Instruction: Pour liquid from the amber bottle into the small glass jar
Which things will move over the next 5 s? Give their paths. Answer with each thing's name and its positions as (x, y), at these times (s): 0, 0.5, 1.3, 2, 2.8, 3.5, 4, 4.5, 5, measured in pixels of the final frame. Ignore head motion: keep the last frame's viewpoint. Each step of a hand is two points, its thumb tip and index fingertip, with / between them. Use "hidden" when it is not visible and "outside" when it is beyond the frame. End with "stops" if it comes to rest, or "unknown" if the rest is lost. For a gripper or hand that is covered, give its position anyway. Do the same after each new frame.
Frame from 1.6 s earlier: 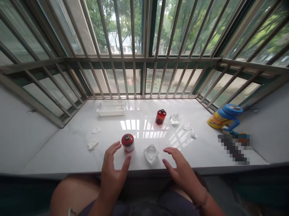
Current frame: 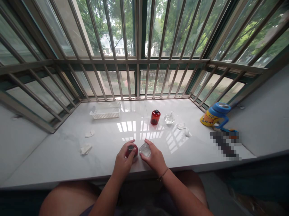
small square glass jar: (145, 151) (145, 150) (144, 147) (145, 147) (145, 147) (145, 147) (145, 146) (150, 146) (148, 147)
black bottle cap: (130, 148) (131, 147) (130, 147) (130, 147) (168, 140) (177, 136) stops
left hand: (134, 149)/(135, 146) (135, 149)/(128, 143) (135, 149)/(129, 145) (134, 151)/(127, 143) (137, 151)/(131, 143) (137, 150)/(131, 143) (137, 152)/(133, 145) stops
right hand: (142, 153)/(145, 140) (143, 153)/(145, 140) (141, 153)/(144, 137) (127, 151)/(129, 147) (166, 140)/(168, 140) (164, 143)/(165, 137) (143, 153)/(148, 141) (147, 152)/(154, 142) (144, 155)/(153, 144)

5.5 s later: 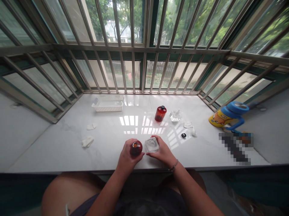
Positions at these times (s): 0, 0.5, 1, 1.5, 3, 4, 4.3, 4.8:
amber bottle with white label: (136, 148) (138, 149) (133, 145) (141, 151) (144, 153) (141, 152) stops
small square glass jar: (152, 145) (156, 147) (158, 149) (158, 149) (155, 150) (152, 148) stops
left hand: (142, 152)/(136, 141) (143, 156)/(135, 141) (135, 151)/(132, 135) (142, 157)/(142, 142) (143, 160)/(146, 145) (142, 160)/(144, 144) stops
right hand: (148, 154)/(152, 136) (149, 156)/(157, 140) (150, 159)/(158, 142) (150, 160)/(158, 141) (156, 160)/(153, 142) (154, 158)/(149, 140) (154, 157)/(148, 140) (154, 155)/(148, 140)

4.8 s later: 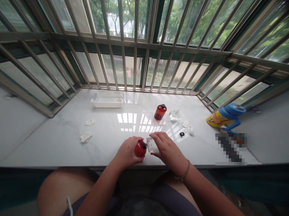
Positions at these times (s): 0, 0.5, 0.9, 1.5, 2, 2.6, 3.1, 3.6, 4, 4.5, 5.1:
right hand: (153, 152)/(148, 137) (154, 151)/(148, 137) (154, 150)/(149, 137) (155, 149)/(149, 136) (157, 145)/(149, 135) (156, 142)/(149, 135) (158, 140)/(149, 134) (157, 140)/(148, 134) (157, 139)/(148, 134) stops

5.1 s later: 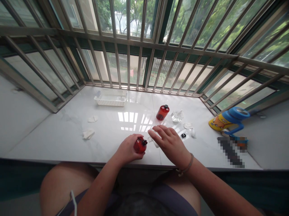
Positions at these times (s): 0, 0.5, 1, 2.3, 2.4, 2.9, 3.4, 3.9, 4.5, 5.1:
right hand: (158, 137)/(149, 132) (156, 138)/(148, 133) (154, 137)/(147, 133) (154, 136)/(144, 133) (153, 136)/(145, 133) (153, 136)/(144, 132) (153, 135)/(143, 132) (151, 135)/(143, 132) (150, 136)/(142, 133) (147, 136)/(139, 134)

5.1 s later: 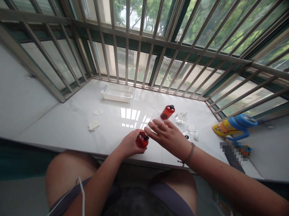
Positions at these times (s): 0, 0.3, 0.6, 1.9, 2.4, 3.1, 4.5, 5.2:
amber bottle with white label: (142, 140) (142, 141) (142, 140) (142, 140) (142, 140) (141, 140) (128, 138) (119, 128)
left hand: (145, 149)/(145, 135) (145, 149)/(144, 135) (145, 149)/(144, 135) (144, 149)/(143, 135) (144, 149)/(144, 135) (144, 149)/(143, 134) (137, 144)/(131, 130) (128, 129)/(119, 120)
right hand: (154, 133)/(146, 130) (153, 133)/(145, 129) (153, 132)/(145, 129) (153, 131)/(144, 129) (152, 131)/(143, 129) (151, 131)/(143, 129) (170, 150)/(179, 139) (180, 148)/(187, 139)

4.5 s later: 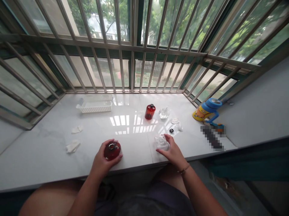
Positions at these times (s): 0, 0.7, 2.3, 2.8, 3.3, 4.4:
amber bottle with white label: (112, 151) (101, 142) stops
flat white tissue: (175, 121) (175, 121) (151, 142) (142, 155) (142, 152) (128, 148)
left hand: (121, 154)/(113, 141) (110, 141)/(99, 134) unknown
right hand: (158, 149)/(164, 135) (166, 144)/(171, 133) (152, 145)/(149, 143) (143, 164)/(143, 153) (139, 168)/(139, 154) (129, 163)/(125, 151)

